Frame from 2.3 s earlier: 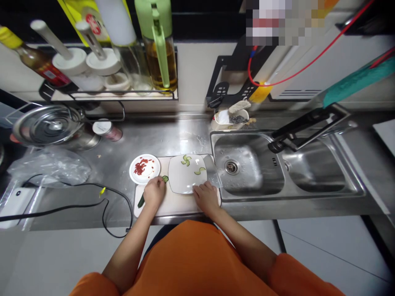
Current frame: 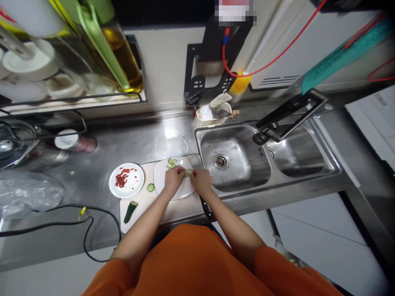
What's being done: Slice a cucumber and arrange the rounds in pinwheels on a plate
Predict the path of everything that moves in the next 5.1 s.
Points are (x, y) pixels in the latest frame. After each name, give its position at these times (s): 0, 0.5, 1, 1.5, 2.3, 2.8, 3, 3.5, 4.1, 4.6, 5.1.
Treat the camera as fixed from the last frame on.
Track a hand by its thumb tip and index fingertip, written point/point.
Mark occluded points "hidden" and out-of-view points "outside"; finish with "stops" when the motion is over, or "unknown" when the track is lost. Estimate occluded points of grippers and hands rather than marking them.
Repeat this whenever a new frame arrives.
thin cucumber slice: (151, 187) (151, 187) (151, 187) (151, 187) (151, 187) (151, 187) (151, 187) (151, 190) (168, 193) (174, 192) (174, 193)
left hand: (184, 172)/(185, 170) (184, 171)/(185, 170) (184, 171)/(185, 169) (184, 171)/(185, 170) (167, 177)/(168, 176) (149, 190)/(147, 186) (149, 189)/(148, 187) (152, 191)/(151, 191) (168, 185)/(169, 190) (174, 189)/(174, 185) (172, 189)/(174, 188)
right hand: (193, 173)/(193, 175) (193, 173)/(194, 175) (192, 178)/(190, 178) (193, 175)/(190, 170) (196, 182)/(193, 180) (184, 196)/(183, 195) (184, 198)/(182, 197) (178, 196)/(177, 195) (174, 189)/(173, 192) (181, 191)/(178, 190) (181, 190)/(180, 189)

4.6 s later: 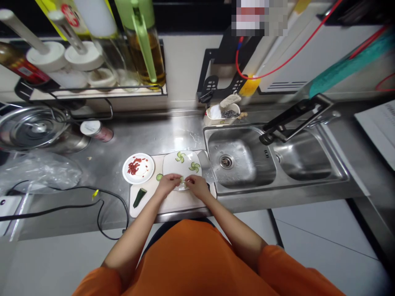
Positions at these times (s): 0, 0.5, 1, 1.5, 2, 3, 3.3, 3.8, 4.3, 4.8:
thin cucumber slice: (159, 177) (159, 177) (159, 177) (159, 177) (160, 177) (161, 176) (165, 177) (179, 178) stops
left hand: (182, 180)/(182, 177) (179, 180)/(181, 180) (179, 179)/(181, 176) (180, 180)/(182, 179) (167, 176)/(169, 173) (158, 179)/(158, 179) (164, 179)/(162, 180) (178, 177)/(176, 178) (179, 177)/(181, 179) (178, 180)/(176, 178)
right hand: (188, 182)/(185, 181) (188, 182)/(187, 182) (188, 189)/(185, 187) (187, 191)/(185, 189) (190, 189)/(187, 187) (189, 190)/(187, 188) (185, 185)/(182, 184) (183, 176)/(182, 177) (183, 177)/(183, 177) (187, 176)/(184, 176)

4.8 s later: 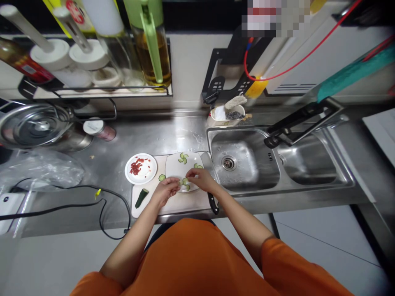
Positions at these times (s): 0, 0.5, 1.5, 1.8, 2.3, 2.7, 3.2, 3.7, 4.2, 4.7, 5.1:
thin cucumber slice: (162, 178) (162, 178) (162, 178) (162, 178) (162, 178) (162, 178) (162, 178) (163, 177) (174, 176) (175, 177) (173, 174)
left hand: (180, 182)/(179, 180) (182, 188)/(183, 187) (181, 188)/(184, 187) (181, 187)/(184, 187) (181, 187)/(184, 187) (173, 184)/(176, 183) (161, 180)/(160, 180) (160, 179)/(161, 179) (173, 177)/(170, 177) (173, 173)/(176, 176) (171, 174)/(170, 172)
right hand: (190, 178)/(187, 178) (192, 180)/(189, 181) (190, 179)/(189, 181) (189, 179)/(189, 181) (190, 182)/(190, 184) (193, 182)/(192, 183) (194, 184)/(193, 185) (196, 184)/(194, 185) (179, 173)/(176, 172) (178, 174)/(177, 176) (179, 171)/(178, 173)

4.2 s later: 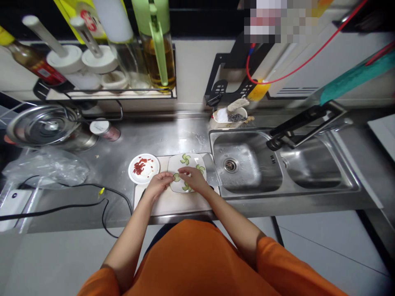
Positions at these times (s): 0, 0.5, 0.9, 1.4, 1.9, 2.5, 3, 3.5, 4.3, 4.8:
left hand: (175, 177)/(172, 177) (176, 174)/(178, 177) (173, 175)/(172, 172) (169, 174)/(170, 176) (169, 174)/(169, 169) (169, 175)/(170, 172) (165, 174)/(166, 170) (163, 180)/(164, 176) (165, 183)/(164, 183) (169, 178)/(170, 182)
right hand: (181, 174)/(178, 173) (180, 174)/(179, 177) (181, 172)/(180, 174) (178, 167)/(177, 170) (177, 169)/(177, 170) (180, 175)/(177, 174) (181, 176)/(178, 174) (184, 183)/(182, 182) (171, 182)/(167, 179) (174, 183)/(172, 184)

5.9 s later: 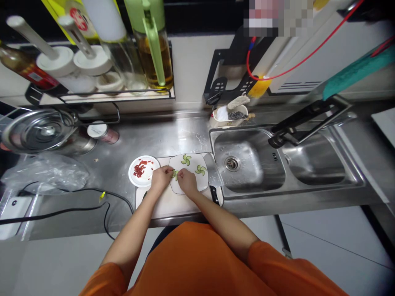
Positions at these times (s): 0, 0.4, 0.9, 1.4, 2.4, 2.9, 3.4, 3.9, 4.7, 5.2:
small red chili piece: hidden hidden hidden hidden hidden hidden hidden hidden (142, 168) (169, 174)
left hand: (172, 172)/(173, 170) (172, 170)/(174, 170) (173, 170)/(174, 170) (173, 170)/(174, 171) (173, 170)/(174, 170) (172, 170)/(174, 170) (165, 169)/(166, 169) (137, 180)/(137, 178) (142, 169)/(144, 166) (167, 174)/(169, 174)
right hand: (181, 175)/(178, 175) (181, 174)/(179, 174) (181, 173)/(179, 174) (180, 174)/(178, 174) (179, 178)/(177, 180) (179, 179)/(177, 181) (181, 181)/(179, 182) (181, 187)/(179, 190) (182, 189)/(180, 192) (184, 184)/(182, 185)

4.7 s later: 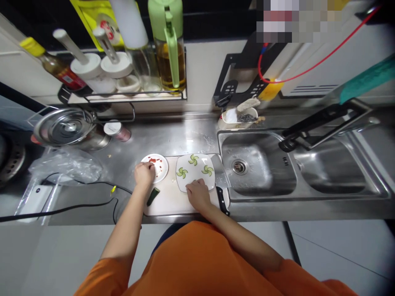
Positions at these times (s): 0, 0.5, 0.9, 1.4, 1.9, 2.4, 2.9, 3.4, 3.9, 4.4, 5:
small red chili piece: (151, 165) (176, 173) (182, 174) stops
left hand: (151, 166)/(153, 164) (175, 172)/(176, 173) (181, 173)/(182, 175) (181, 172)/(181, 179) (177, 173)/(181, 171) (179, 173)/(182, 172) stops
right hand: (189, 188)/(187, 191) (191, 183)/(189, 184) (189, 176)/(187, 177) stops

